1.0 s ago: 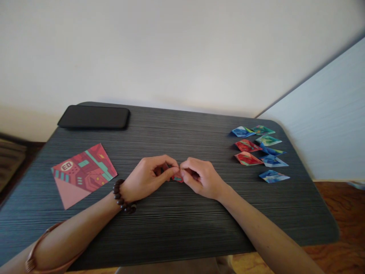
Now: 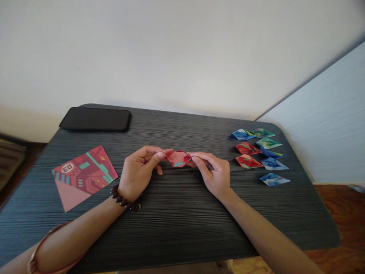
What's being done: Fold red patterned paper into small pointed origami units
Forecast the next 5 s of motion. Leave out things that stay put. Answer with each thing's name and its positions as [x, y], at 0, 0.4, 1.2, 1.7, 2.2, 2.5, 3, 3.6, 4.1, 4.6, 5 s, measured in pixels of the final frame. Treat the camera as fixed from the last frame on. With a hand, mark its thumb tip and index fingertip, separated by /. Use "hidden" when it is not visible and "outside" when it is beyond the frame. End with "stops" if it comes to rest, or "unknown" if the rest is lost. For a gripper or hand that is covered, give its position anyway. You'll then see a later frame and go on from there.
red patterned origami boat: [179, 158] [179, 156] [179, 160] [180, 163] [179, 164] [180, 166] [178, 168] [178, 171] [180, 169] stops
left hand: [166, 152]/[164, 155] [161, 149]/[163, 153] [173, 164]/[171, 164] [174, 169]/[173, 167] [175, 169]/[169, 169] [176, 168]/[169, 159] [173, 165]/[174, 166] [172, 171]/[179, 170] [171, 180]/[179, 175] [159, 184]/[176, 176] [164, 182]/[175, 174]
right hand: [195, 160]/[190, 157] [197, 156]/[193, 155] [195, 163]/[189, 157] [186, 171]/[184, 169] [187, 169]/[184, 168] [187, 169]/[190, 161] [188, 167]/[183, 164] [185, 169]/[183, 168] [190, 180]/[180, 174] [198, 181]/[186, 174] [199, 178]/[186, 173]

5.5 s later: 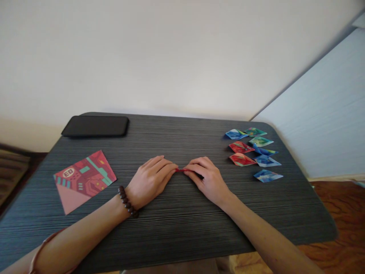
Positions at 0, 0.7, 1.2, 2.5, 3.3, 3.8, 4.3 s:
left hand: [172, 173]/[178, 169] [173, 174]/[178, 174] [175, 172]/[171, 177] [170, 171]/[173, 176] [166, 169]/[172, 169] [168, 175]/[175, 177] [171, 179]/[176, 178]
right hand: [187, 173]/[183, 171] [188, 175]/[183, 176] [190, 174]/[191, 185] [192, 172]/[188, 170] [191, 176]/[185, 171] [191, 171]/[188, 173] [189, 174]/[183, 172]

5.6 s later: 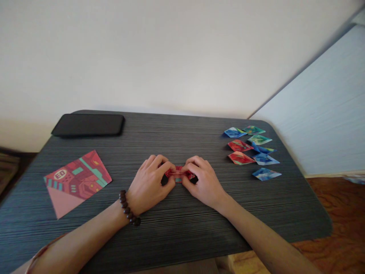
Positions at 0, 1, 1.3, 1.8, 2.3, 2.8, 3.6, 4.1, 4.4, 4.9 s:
left hand: [172, 175]/[175, 174] [172, 175]/[173, 174] [171, 175]/[172, 175] [171, 176]/[173, 175] [170, 172]/[173, 167] [165, 173]/[167, 168] [168, 172]/[172, 164] [171, 168]/[174, 168] [171, 168]/[175, 167] [166, 171]/[166, 167]
right hand: [184, 176]/[181, 174] [186, 175]/[183, 173] [189, 174]/[183, 173] [188, 174]/[182, 172] [189, 173]/[187, 167] [189, 172]/[187, 167] [187, 173]/[184, 168] [185, 170]/[180, 169] [185, 170]/[182, 165] [190, 173]/[188, 167]

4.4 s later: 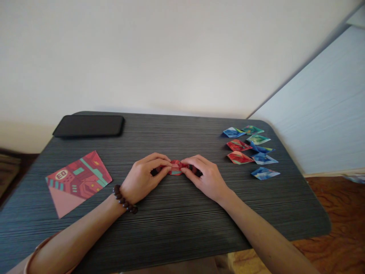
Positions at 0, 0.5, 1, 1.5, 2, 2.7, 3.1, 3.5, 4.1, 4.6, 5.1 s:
red patterned origami boat: [176, 167] [176, 167] [180, 165] [231, 170] [240, 169] stops
red patterned paper sheet with ED logo: [79, 183] [79, 183] [79, 183] [79, 183] [79, 183] [79, 183] [85, 179] [120, 161] [159, 154] [164, 151] [167, 153]
left hand: [170, 167]/[174, 166] [165, 171]/[166, 167] [169, 173]/[166, 163] [181, 183]/[185, 170] [180, 183]/[185, 169] [176, 183]/[178, 164] [140, 179]/[129, 157] [146, 172]/[140, 150] [167, 164]/[171, 152] [166, 168]/[167, 153] [156, 160]/[160, 157]
right hand: [185, 170]/[181, 165] [189, 172]/[187, 167] [197, 165]/[192, 162] [252, 175]/[247, 172] [258, 173]/[256, 167] [193, 177]/[189, 175] [172, 169]/[168, 163] [178, 165]/[174, 159] [183, 158]/[181, 145] [185, 154]/[184, 153] [186, 155]/[186, 159]

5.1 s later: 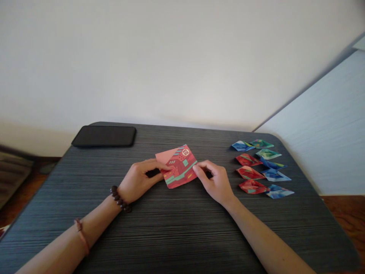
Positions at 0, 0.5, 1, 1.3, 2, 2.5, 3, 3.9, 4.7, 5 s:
red patterned paper sheet with ED logo: [177, 166] [180, 178] [182, 174] [184, 171] [183, 171] [181, 175] stops
left hand: [166, 173]/[170, 169] [170, 181]/[174, 176] [171, 185]/[175, 180] [171, 179]/[174, 177] [166, 169]/[169, 173] [167, 166]/[170, 167] [167, 167]/[170, 163] [167, 167]/[172, 163] [168, 169]/[171, 162] [171, 170]/[173, 168]
right hand: [196, 169]/[195, 172] [194, 174]/[195, 173] [195, 174]/[197, 175] [195, 174]/[188, 167] [198, 169]/[191, 161] [199, 173]/[188, 166] [203, 177]/[186, 167] [192, 175]/[190, 164] [193, 175]/[190, 162] [192, 175]/[190, 161]

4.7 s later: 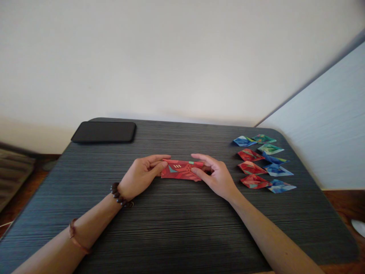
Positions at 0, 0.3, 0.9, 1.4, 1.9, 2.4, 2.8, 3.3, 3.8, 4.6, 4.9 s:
red patterned paper sheet with ED logo: [181, 170] [182, 172] [181, 171] [181, 172] [185, 183] [185, 193] [178, 181] [177, 172] [181, 179] [183, 181] [183, 182]
left hand: [169, 164]/[172, 158] [172, 165]/[175, 164] [171, 162]/[174, 161] [171, 163]/[174, 164] [177, 176]/[179, 177] [179, 179]/[180, 181] [171, 169]/[171, 170] [168, 164]/[167, 165] [172, 173]/[174, 173] [168, 174]/[173, 175] [167, 174]/[170, 175]
right hand: [194, 170]/[192, 157] [193, 171]/[192, 156] [193, 171]/[191, 157] [193, 172]/[191, 157] [190, 178]/[187, 176] [188, 181]/[187, 184] [195, 179]/[195, 182] [196, 170]/[198, 169] [193, 172]/[190, 167] [193, 177]/[191, 179] [193, 177]/[191, 178]

